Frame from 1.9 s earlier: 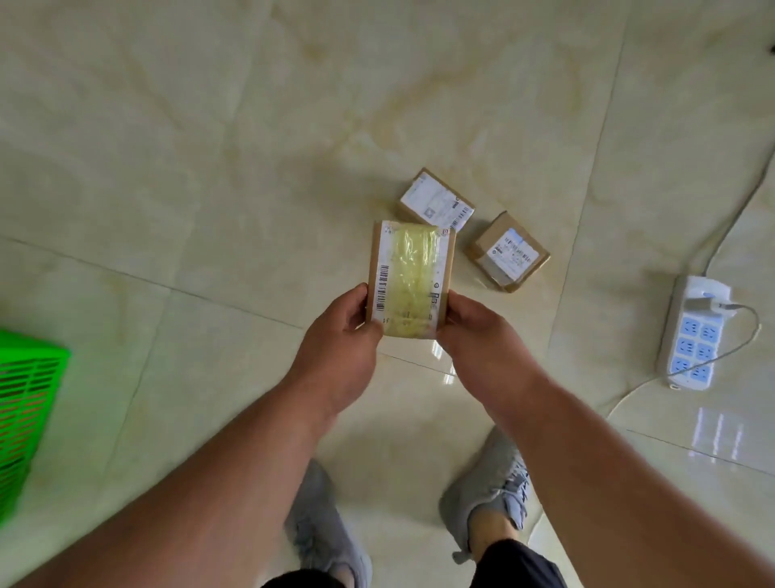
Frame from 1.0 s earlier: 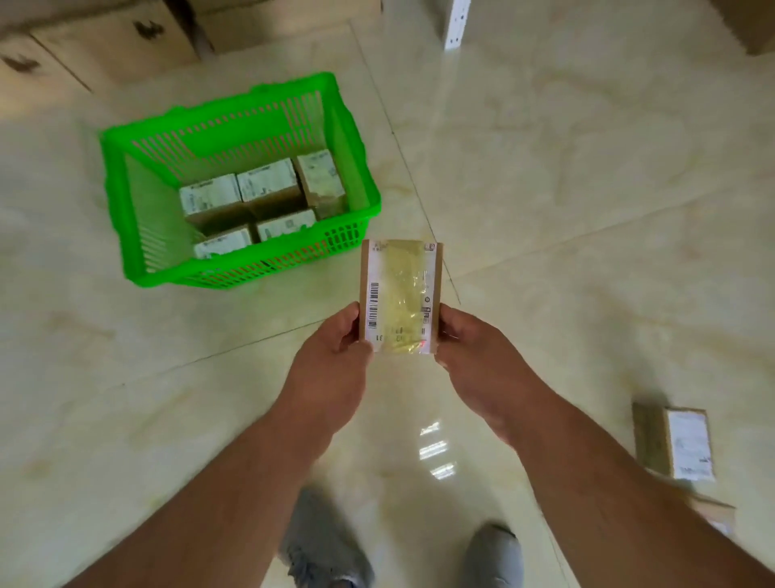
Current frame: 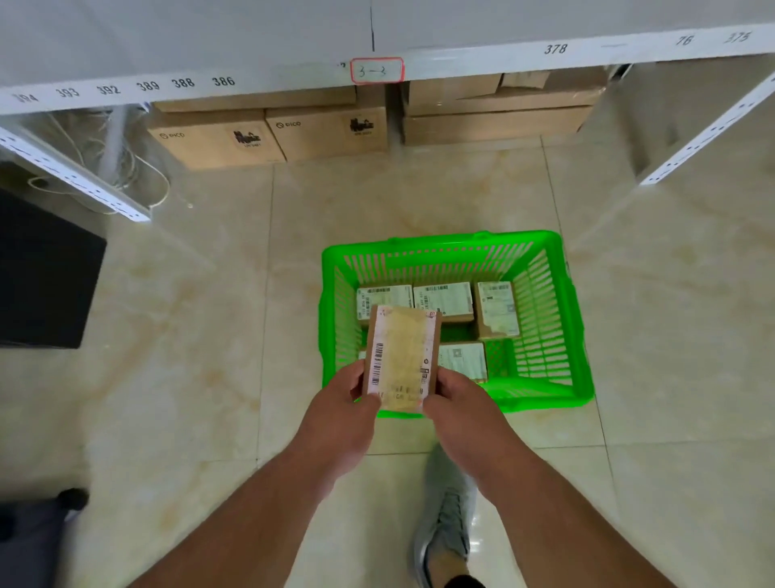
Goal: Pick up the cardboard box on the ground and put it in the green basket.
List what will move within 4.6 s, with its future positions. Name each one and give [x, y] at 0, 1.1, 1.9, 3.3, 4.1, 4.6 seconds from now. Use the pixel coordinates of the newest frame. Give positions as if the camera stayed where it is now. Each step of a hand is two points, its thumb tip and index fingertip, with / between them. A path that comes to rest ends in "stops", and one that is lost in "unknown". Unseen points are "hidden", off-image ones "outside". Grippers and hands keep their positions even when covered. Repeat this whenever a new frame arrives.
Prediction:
cardboard box with yellow tape: [402, 359] [369, 350] stops
left hand: [373, 393]/[382, 358] [369, 371]/[368, 365] [585, 468]/[562, 423] outside outside outside
right hand: [423, 399]/[403, 366] [393, 371]/[391, 370] [640, 560]/[640, 547] outside outside outside

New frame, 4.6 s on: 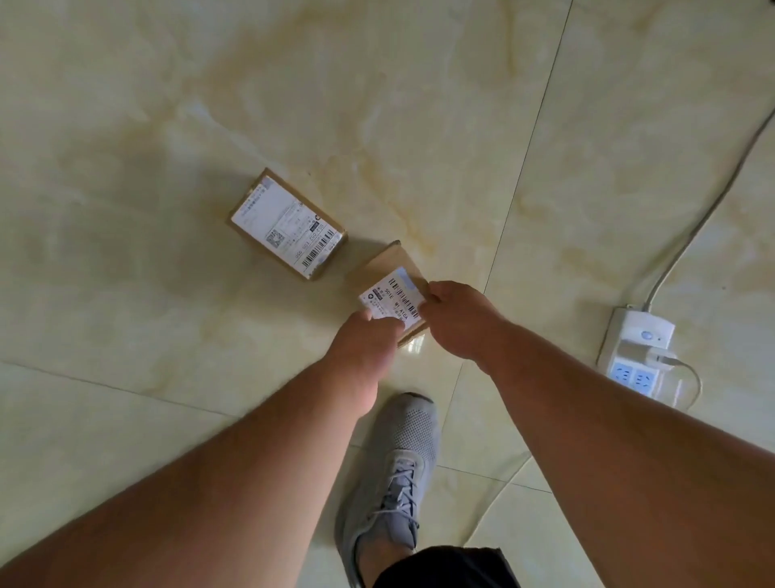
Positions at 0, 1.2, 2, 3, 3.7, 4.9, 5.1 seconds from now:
cardboard box with small blue-marked label: [391, 295] outside outside outside outside stops
left hand: [398, 331]/[388, 314] outside unknown
right hand: [431, 306]/[419, 307] outside unknown

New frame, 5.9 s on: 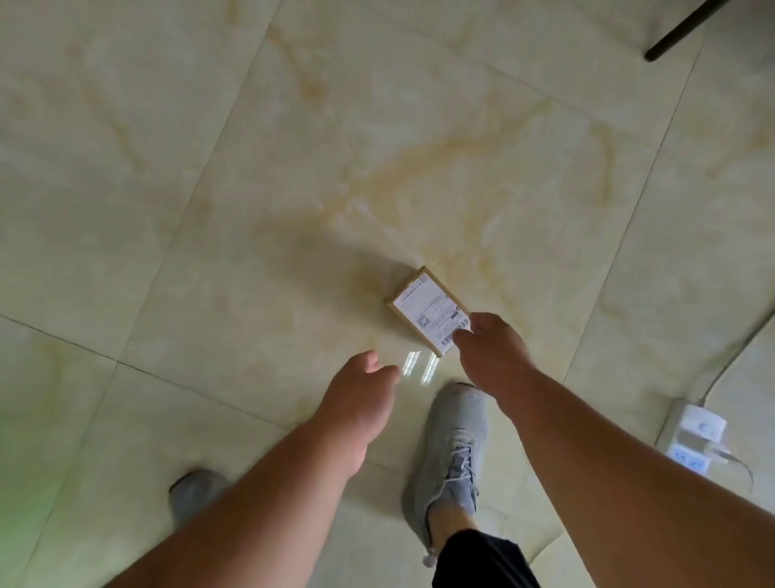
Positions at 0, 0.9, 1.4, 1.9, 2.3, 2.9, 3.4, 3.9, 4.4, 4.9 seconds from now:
cardboard box with large white QR label: [430, 312] [350, 321] [56, 403] outside outside outside outside stops
left hand: [397, 368]/[381, 350] [335, 356]/[344, 329] outside outside outside outside outside outside outside outside
right hand: [460, 334]/[456, 330] [380, 326]/[364, 318] outside outside outside outside outside outside outside outside

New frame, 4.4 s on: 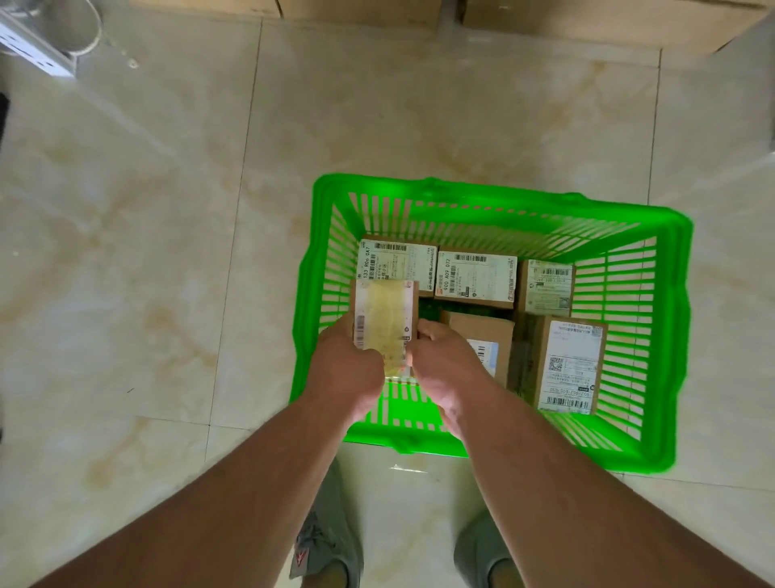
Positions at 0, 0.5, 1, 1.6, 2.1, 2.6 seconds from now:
cardboard box with yellow tape: [385, 326] [414, 267] [406, 258] stops
cardboard box with small blue-marked label: [477, 349] [477, 349] [477, 349] [471, 360] [525, 276] [501, 273]
left hand: [367, 360]/[386, 318] [389, 252]/[402, 235] [373, 333]/[377, 298] [454, 367]/[468, 342] [519, 307]/[539, 275] [533, 314]/[534, 293]
right hand: [408, 353]/[386, 332] [393, 308]/[397, 304] [434, 343]/[430, 336] [499, 375]/[481, 366] [567, 277]/[546, 274] [529, 276]/[525, 261]

